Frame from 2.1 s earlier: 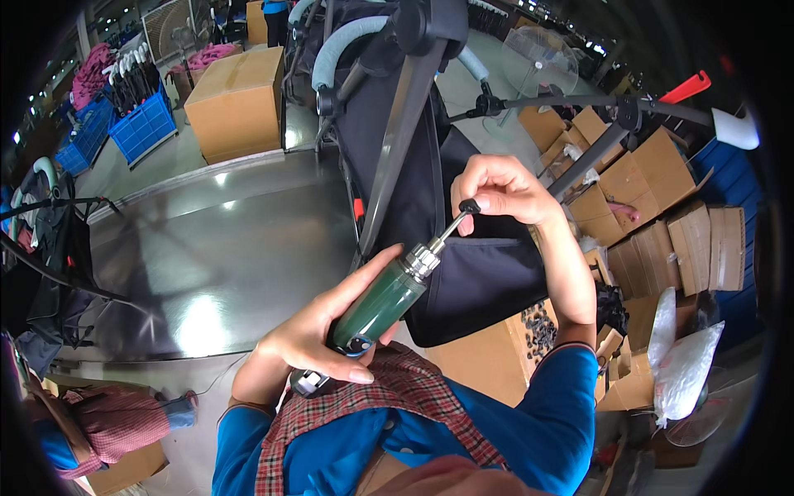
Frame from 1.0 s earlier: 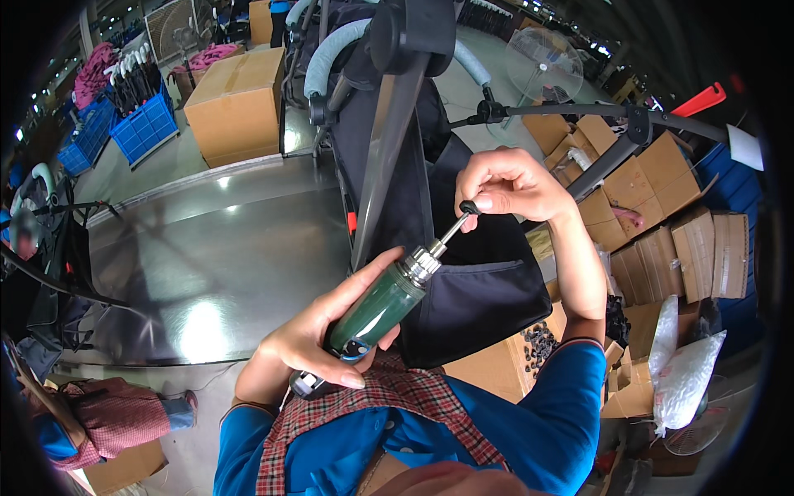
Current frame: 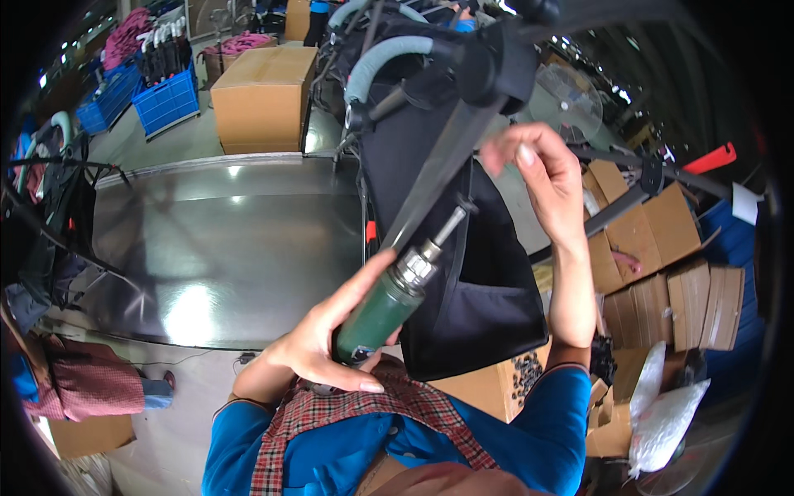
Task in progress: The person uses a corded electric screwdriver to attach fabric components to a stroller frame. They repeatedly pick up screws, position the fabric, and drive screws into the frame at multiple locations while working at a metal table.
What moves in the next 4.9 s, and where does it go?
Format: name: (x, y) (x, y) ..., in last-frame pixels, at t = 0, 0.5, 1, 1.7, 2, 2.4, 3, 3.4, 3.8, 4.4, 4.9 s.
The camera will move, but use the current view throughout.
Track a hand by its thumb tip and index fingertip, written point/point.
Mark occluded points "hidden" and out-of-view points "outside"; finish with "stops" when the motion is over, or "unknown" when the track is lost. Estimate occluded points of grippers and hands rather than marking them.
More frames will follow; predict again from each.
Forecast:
green corded electric screwdriver: (381, 310) (359, 228) (370, 215) (307, 274) (292, 345) (275, 390) (269, 383) (302, 359) (319, 342) (377, 371) (430, 383)
black stroller with grey bumper bar: (437, 211) (431, 196) (431, 195) (446, 197) (427, 211) (307, 211) (100, 229) stops
black stroller with grey bumper bar: hidden hidden hidden hidden hidden (422, 71) (422, 71) (376, 67) (425, 126) (419, 203) (419, 203)
small black plastic clip with screw: (466, 205) (403, 106) (406, 98) hidden hidden hidden hidden hidden hidden hidden hidden
left hand: (379, 387)/(385, 247) (390, 278)/(359, 167) (401, 259)/(366, 151) (326, 278)/(293, 225) (305, 336)/(273, 309) (273, 364)/(266, 353) (281, 386)/(259, 369) (313, 359)/(294, 351) (331, 348)/(310, 331) (387, 377)/(384, 356) (445, 388)/(428, 363)
right hand: (509, 155)/(497, 141) (422, 99)/(414, 76) (423, 100)/(414, 77) (637, 216)/(634, 200) (468, 210)/(449, 211) (334, 243)/(342, 222) (257, 241)/(258, 224) (345, 127)/(355, 127) (388, 206)/(394, 202) (489, 326)/(494, 314) (526, 334)/(526, 332)

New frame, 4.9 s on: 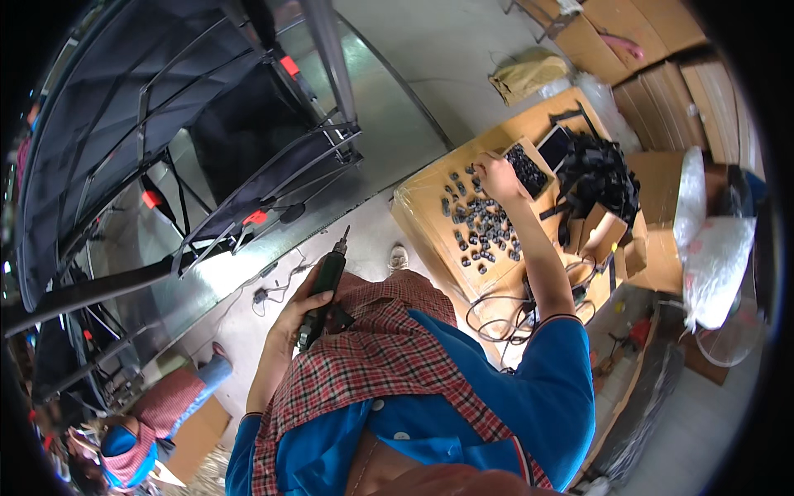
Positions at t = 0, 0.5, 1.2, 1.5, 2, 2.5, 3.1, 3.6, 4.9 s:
green corded electric screwdriver: (323, 291) (267, 313) (217, 319) (220, 313) (199, 319) (199, 305) (186, 252) (186, 248) (183, 241)
small black plastic clip with screw: (478, 170) (295, 203) (219, 218) (218, 211) (161, 229) (154, 222) (142, 179) (147, 180) hidden
left hand: (331, 298)/(326, 262) (283, 362)/(267, 259) (238, 357)/(210, 271) (239, 351)/(211, 263) (211, 362)/(184, 272) (214, 337)/(182, 261) (193, 244)/(165, 226) (193, 242)/(166, 224) (195, 230)/(160, 217)
right hand: (478, 166)/(476, 163) (294, 198)/(297, 198) (216, 213)/(222, 215) (214, 205)/(221, 208) (157, 183)/(161, 172) (159, 196)/(185, 167) (162, 170)/(163, 164) (162, 166)/(166, 162) (162, 164)/(162, 173)

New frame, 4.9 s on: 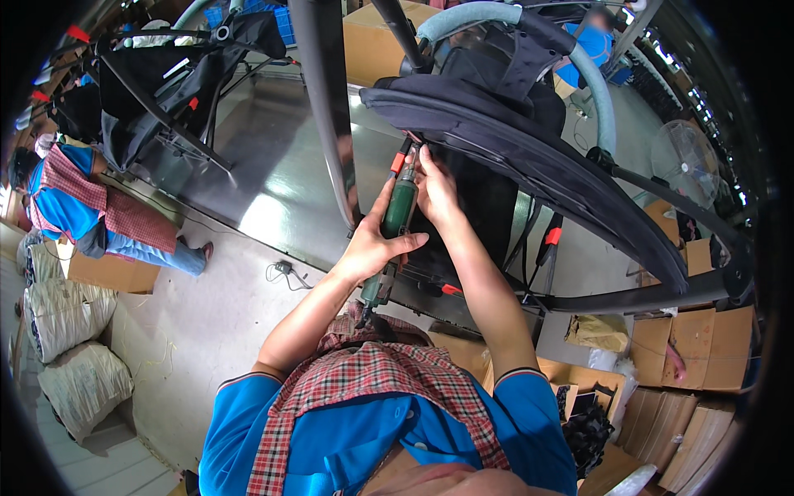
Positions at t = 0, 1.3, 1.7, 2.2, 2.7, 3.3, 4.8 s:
green corded electric screwdriver: (395, 223) (381, 242) (448, 349) (474, 370) (450, 345) (450, 320) (487, 270)
small black plastic clip with screw: hidden hidden hidden (544, 350) (528, 327) (533, 309) (553, 219)
left hand: (425, 240)/(393, 179) (394, 266)/(396, 198) (443, 375)/(475, 326) (459, 403)/(496, 344) (429, 384)/(481, 322) (424, 360)/(485, 298) (491, 308)/(504, 231)
right hand: (424, 148)/(413, 150) (441, 211)/(444, 204) (537, 370)/(539, 371) (552, 351)/(546, 348) (537, 324)/(531, 323) (543, 308)/(532, 316) (540, 201)/(550, 194)

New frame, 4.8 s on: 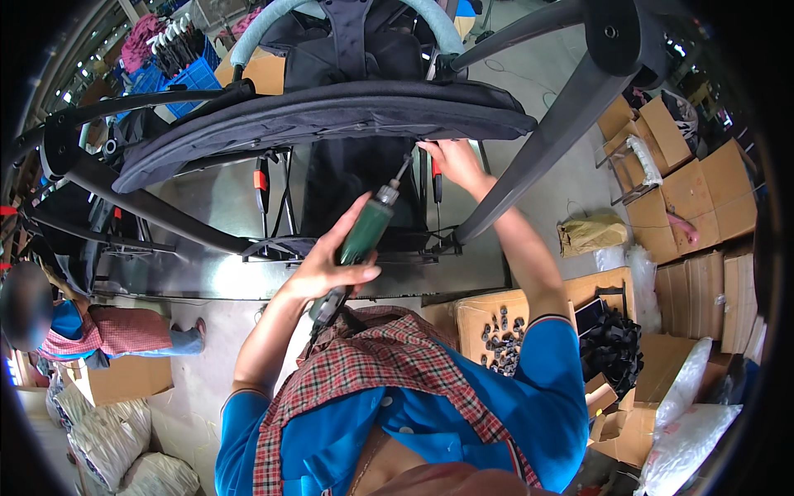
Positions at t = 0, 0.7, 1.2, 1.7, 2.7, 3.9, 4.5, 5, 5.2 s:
green corded electric screwdriver: (361, 242) (394, 222) (405, 220) (403, 224) (395, 234) (364, 258) (246, 221) (242, 246) (230, 262)
black stroller with grey bumper bar: (354, 136) (354, 136) (354, 136) (354, 136) (354, 136) (354, 136) (325, 157) (342, 181) (341, 190)
left hand: (378, 276)/(369, 195) (423, 245)/(394, 183) (432, 239)/(401, 178) (429, 245)/(397, 183) (418, 253)/(385, 190) (379, 270)/(365, 207) (255, 178)/(267, 193) (268, 199)/(280, 202) (245, 210)/(253, 205)
right hand: (418, 142)/(425, 131) (416, 149)/(422, 139) (430, 150)/(430, 149) (432, 154)/(431, 146) (423, 162)/(423, 150) (431, 159)/(431, 146) (438, 159)/(433, 167) (440, 184)/(440, 183) (469, 201)/(467, 206)

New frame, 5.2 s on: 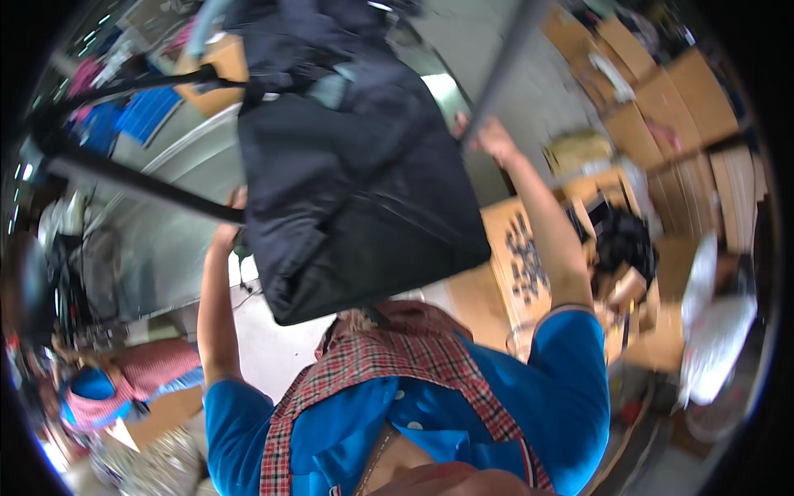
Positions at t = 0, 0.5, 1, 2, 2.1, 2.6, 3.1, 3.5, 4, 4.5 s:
green corded electric screwdriver: (239, 242) (332, 338) (310, 339) (230, 289) (230, 286) (222, 283) (237, 268) (201, 280) (165, 275) (156, 236)
black stroller with grey bumper bar: (347, 136) (347, 136) (347, 136) (347, 136) (347, 136) (347, 136) (347, 136) (349, 116) (121, 179) (101, 196)
small black plastic clip with screw: hidden hidden hidden (282, 182) (282, 181) (277, 178) (262, 162) (215, 176) (141, 175) (122, 125)
left hand: (244, 185)/(249, 180) (343, 291)/(343, 284) (315, 312)/(295, 295) (235, 347)/(243, 233) (234, 343)/(240, 227) (210, 340)/(244, 227) (250, 324)/(233, 215) (223, 339)/(183, 231) (188, 326)/(144, 229) (177, 277)/(142, 183)
right hand: (461, 122)/(460, 129) (521, 214)/(521, 213) (541, 174)/(541, 176) (284, 176)/(287, 175) (283, 175)/(283, 174) (279, 172)/(277, 172) (259, 140)/(267, 147) (404, 71)/(424, 53) (130, 44)/(108, 52) (127, 82)/(106, 62)

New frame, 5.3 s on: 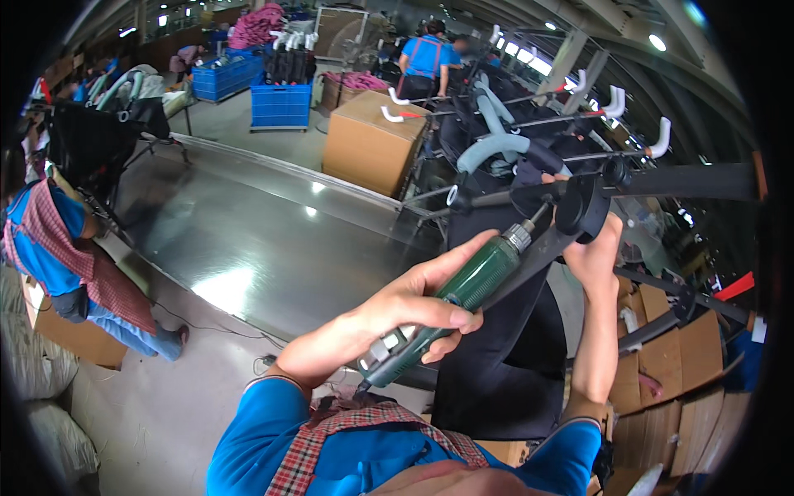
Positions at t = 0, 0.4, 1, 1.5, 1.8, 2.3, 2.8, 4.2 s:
green corded electric screwdriver: (457, 295) (462, 295) (326, 411) (314, 397) (343, 375) (386, 359) (379, 286) (361, 317)
black stroller with grey bumper bar: (502, 260) (543, 309) (508, 294) (282, 213) (199, 165) stops
black stroller with grey bumper bar: hidden hidden hidden (510, 168) (510, 168) (515, 167) (501, 194) (473, 304)
left hand: (461, 324)/(491, 238) (457, 300)/(496, 237) (324, 394)/(328, 375) (325, 373)/(325, 371) (354, 365)/(347, 353) (402, 346)/(379, 342) (402, 257)/(383, 245) (397, 288)/(395, 293)
right hand: (560, 210)/(556, 187) (552, 200)/(553, 178) (531, 297)/(516, 293) (348, 238)/(345, 237) (407, 266)/(413, 254) (551, 194)/(548, 202) (482, 250)/(486, 239) (562, 334)/(554, 334)

